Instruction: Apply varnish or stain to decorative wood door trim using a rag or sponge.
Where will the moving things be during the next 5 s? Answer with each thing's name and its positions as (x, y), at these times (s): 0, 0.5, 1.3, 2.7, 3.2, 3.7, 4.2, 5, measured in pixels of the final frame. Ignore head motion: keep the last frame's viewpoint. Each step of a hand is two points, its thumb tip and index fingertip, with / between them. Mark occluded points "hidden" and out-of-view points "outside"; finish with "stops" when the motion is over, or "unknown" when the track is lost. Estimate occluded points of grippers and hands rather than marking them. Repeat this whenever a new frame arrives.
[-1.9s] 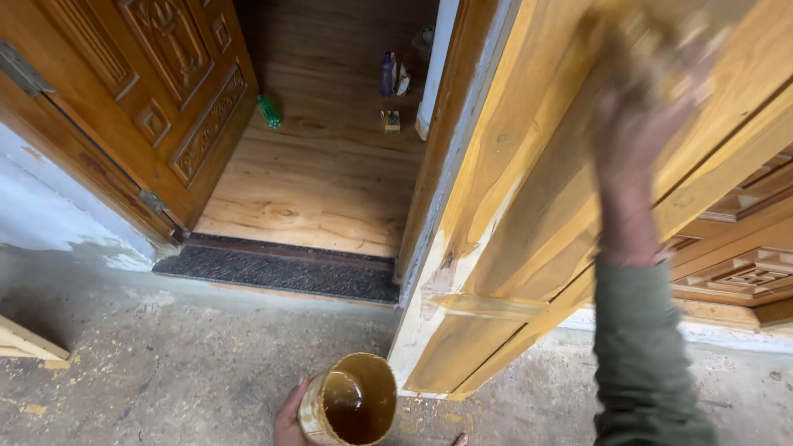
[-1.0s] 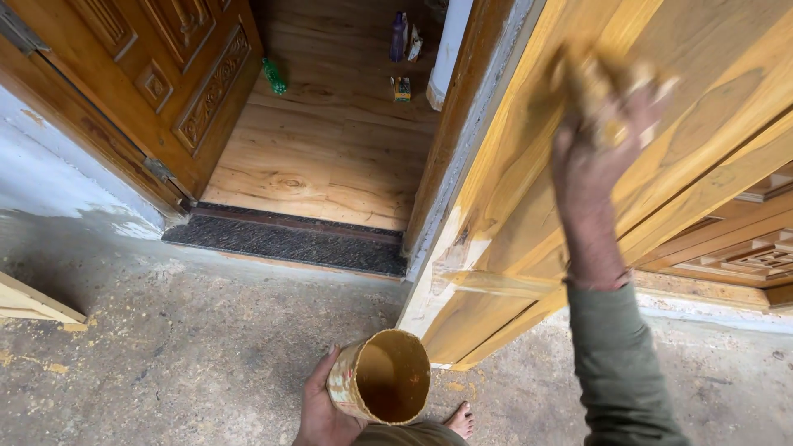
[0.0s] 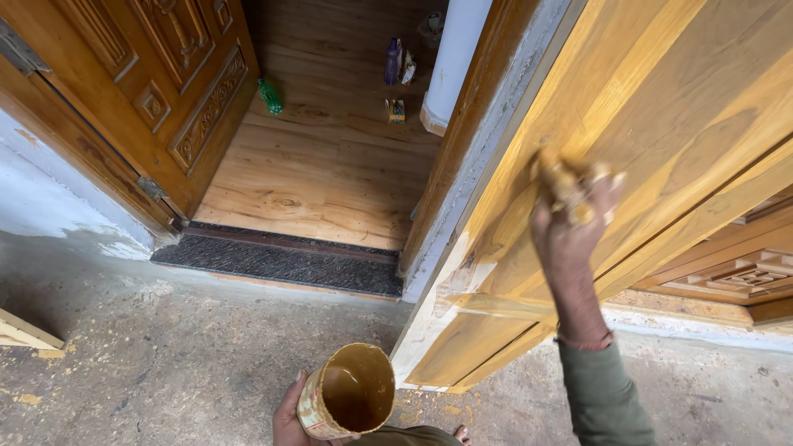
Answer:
paint-smeared tin of stain: (347, 391) (346, 392) (349, 403) (363, 390) (338, 435) (327, 427) (296, 434) outside
stain-soaked yellow rag: (567, 186) (570, 138) (465, 249) (448, 331) (413, 281) (448, 233) (488, 194) (466, 233)
left hand: (298, 371)/(337, 365) (295, 374)/(336, 367) (296, 379)/(331, 374) (316, 380)/(348, 374) (285, 439)/(318, 421) (273, 432)/(306, 415) (242, 436)/(280, 419) outside/(255, 440)
right hand: (551, 170)/(548, 156) (559, 150)/(539, 133) (461, 244)/(445, 237) (436, 328)/(438, 311) (416, 284)/(409, 276) (439, 233)/(420, 228) (472, 189)/(464, 181) (454, 240)/(445, 223)

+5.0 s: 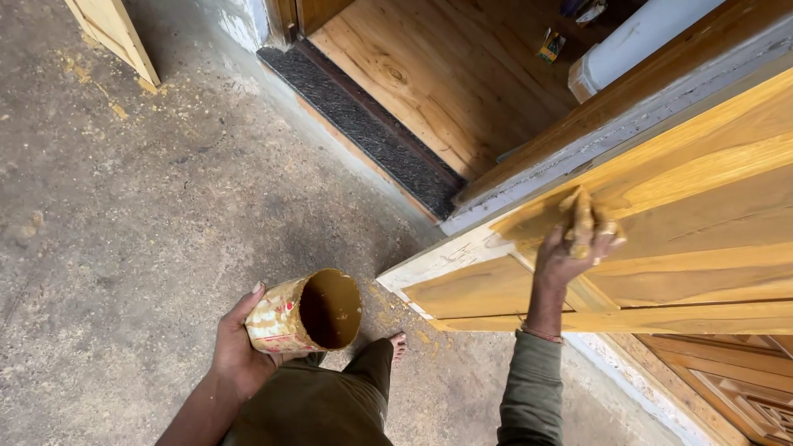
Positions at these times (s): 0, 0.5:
stain-soaked yellow rag: (582, 221) (648, 209)
right hand: (564, 221)/(566, 199) (631, 196)/(632, 185)

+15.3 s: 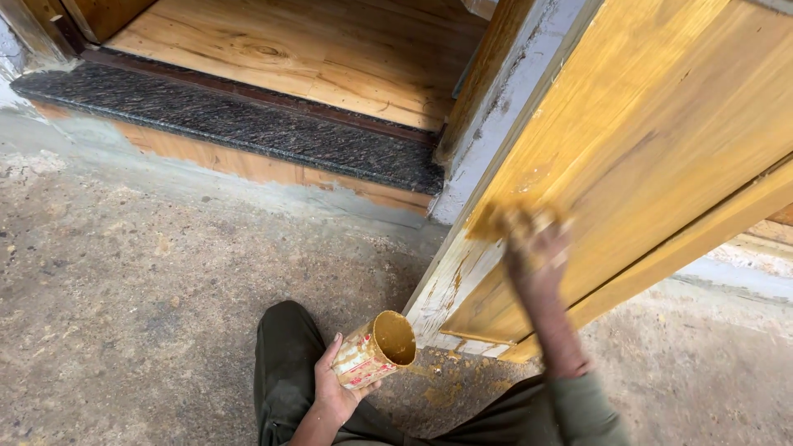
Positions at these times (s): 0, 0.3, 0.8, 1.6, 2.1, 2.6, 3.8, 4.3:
stain-soaked yellow rag: (523, 225) (542, 224) (492, 293) (486, 247) (704, 23) (492, 293) (579, 223) (670, 189)
right hand: (515, 223)/(501, 209) (525, 220)/(520, 202) (478, 286)/(472, 276) (476, 241)/(469, 226) (676, 37)/(704, 8) (485, 281)/(480, 271) (567, 208)/(578, 193) (635, 169)/(640, 158)

